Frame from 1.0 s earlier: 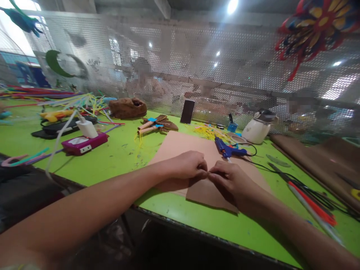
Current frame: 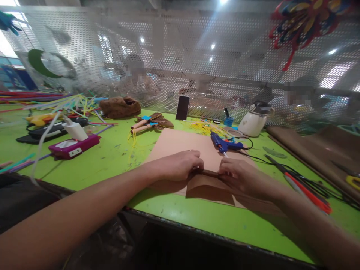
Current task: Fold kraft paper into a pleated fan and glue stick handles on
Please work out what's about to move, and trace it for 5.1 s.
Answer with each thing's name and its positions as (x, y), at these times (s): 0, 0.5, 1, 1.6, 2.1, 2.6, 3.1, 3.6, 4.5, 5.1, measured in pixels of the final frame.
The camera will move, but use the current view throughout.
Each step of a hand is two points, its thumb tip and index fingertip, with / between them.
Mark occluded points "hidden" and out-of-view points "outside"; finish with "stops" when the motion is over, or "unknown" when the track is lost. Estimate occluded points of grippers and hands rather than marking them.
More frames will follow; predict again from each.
pleated brown kraft paper sheet: (209, 184) (209, 182) (207, 185) (201, 179) (200, 183) (212, 168) (212, 167) (212, 175) (217, 166) (216, 160)
left hand: (196, 172)/(201, 177) (194, 175)/(200, 179) (198, 179)/(196, 181) (204, 166)/(197, 174) (212, 168)/(211, 176) (209, 171)/(211, 169) (215, 167)/(212, 167) (211, 163)/(211, 169) (203, 159)/(199, 162) (205, 153)/(202, 145)
right hand: (223, 177)/(221, 183) (229, 181)/(226, 186) (220, 182)/(215, 185) (210, 178)/(203, 173) (213, 171)/(205, 165) (216, 159)/(214, 161) (220, 158)/(220, 160) (213, 161)/(218, 166) (230, 149)/(232, 157) (237, 148)/(235, 150)

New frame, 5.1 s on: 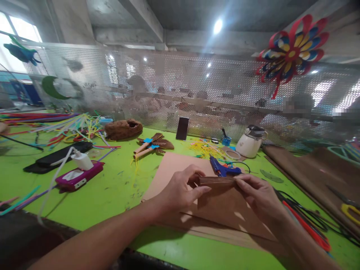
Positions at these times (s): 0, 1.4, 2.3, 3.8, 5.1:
pleated brown kraft paper sheet: (219, 195) (225, 212) (216, 181) (205, 215) (210, 211)
left hand: (209, 190)/(205, 180) (214, 207)/(213, 219) (215, 202)/(216, 195) (202, 199)/(200, 199) (202, 202)/(209, 206)
right hand: (237, 182)/(236, 183) (228, 217)/(224, 211) (225, 188)/(230, 196) (212, 205)/(211, 209) (225, 210)/(224, 215)

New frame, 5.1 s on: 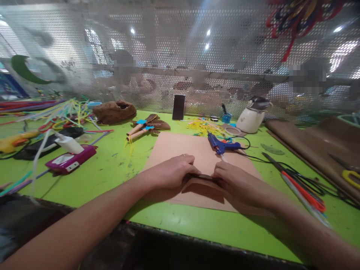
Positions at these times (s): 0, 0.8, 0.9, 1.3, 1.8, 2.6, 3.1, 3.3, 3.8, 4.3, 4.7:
pleated brown kraft paper sheet: (204, 184) (202, 190) (202, 189) (200, 189) (207, 177) (204, 182) (206, 181) (206, 184) (206, 190) (207, 192) (211, 182)
left hand: (195, 177)/(202, 180) (197, 179)/(196, 184) (199, 173)/(195, 180) (202, 180)/(198, 188) (204, 171)/(206, 177) (205, 182)/(211, 177) (205, 180)/(206, 182) (208, 181)/(208, 183) (202, 182)/(199, 186) (200, 185)/(197, 186) (197, 174)/(196, 177)
right hand: (219, 183)/(218, 187) (219, 186)/(218, 188) (219, 186)/(218, 188) (219, 179)/(218, 184) (225, 171)/(215, 152) (211, 174)/(212, 181) (212, 179)/(209, 180) (211, 181)/(210, 185) (213, 181)/(216, 189) (216, 182)/(224, 192) (228, 170)/(232, 179)

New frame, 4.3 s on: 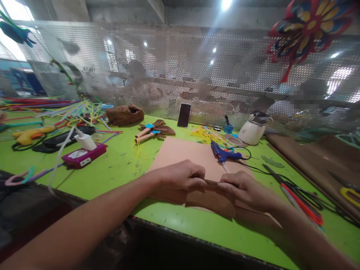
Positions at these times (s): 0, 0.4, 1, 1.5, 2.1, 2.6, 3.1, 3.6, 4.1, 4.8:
pleated brown kraft paper sheet: (210, 195) (214, 186) (231, 223) (210, 187) (206, 191) (207, 189) (206, 188) (206, 188) (207, 190) (201, 190)
left hand: (204, 187)/(201, 188) (202, 177)/(200, 180) (211, 204)/(215, 206) (201, 153)/(203, 160) (209, 184)/(206, 183) (207, 180)/(205, 184) (195, 181)/(198, 183) (197, 182)/(196, 187) (198, 186)/(197, 185) (202, 180)/(196, 188)
right hand: (220, 186)/(226, 197) (231, 175)/(234, 184) (234, 214)/(216, 205) (218, 183)/(216, 186) (208, 181)/(209, 186) (213, 183)/(212, 192) (218, 185)/(219, 191) (223, 190)/(222, 195) (220, 187)/(221, 193) (210, 189)/(207, 195)

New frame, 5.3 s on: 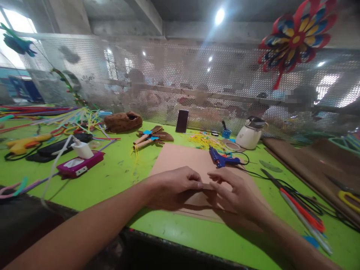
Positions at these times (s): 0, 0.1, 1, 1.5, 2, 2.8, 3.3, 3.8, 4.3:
pleated brown kraft paper sheet: (204, 194) (203, 197) (206, 198) (207, 197) (206, 194) (232, 200) (220, 199) (204, 196) (205, 198)
left hand: (207, 190)/(202, 197) (208, 191)/(204, 197) (207, 192)/(199, 196) (201, 191)/(193, 195) (201, 189)/(192, 193) (205, 188)/(198, 194) (207, 179)/(207, 185) (206, 190)/(203, 190) (206, 190)/(202, 192)
right hand: (212, 188)/(206, 186) (212, 188)/(207, 192) (213, 197)/(217, 202) (216, 195)/(218, 201) (215, 196)/(218, 205) (244, 186)/(222, 169) (221, 193)/(215, 197) (206, 190)/(206, 196) (209, 191)/(206, 197)

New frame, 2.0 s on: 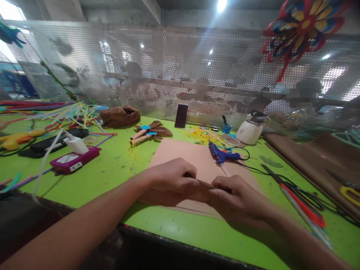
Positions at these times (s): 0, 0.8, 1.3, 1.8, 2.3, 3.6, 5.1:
pleated brown kraft paper sheet: (205, 191) (232, 198) (219, 196) (203, 192) (203, 194) (206, 190) (204, 184)
left hand: (199, 185)/(189, 190) (202, 185)/(196, 191) (206, 175)/(206, 182) (205, 186)/(201, 186) (204, 187)/(201, 188) (199, 188)/(200, 193) (209, 182)/(207, 194)
right hand: (213, 193)/(217, 201) (244, 183)/(221, 165) (220, 190)/(214, 193) (204, 186)/(204, 192) (207, 187)/(204, 193) (218, 195)/(216, 200) (216, 187)/(203, 176)

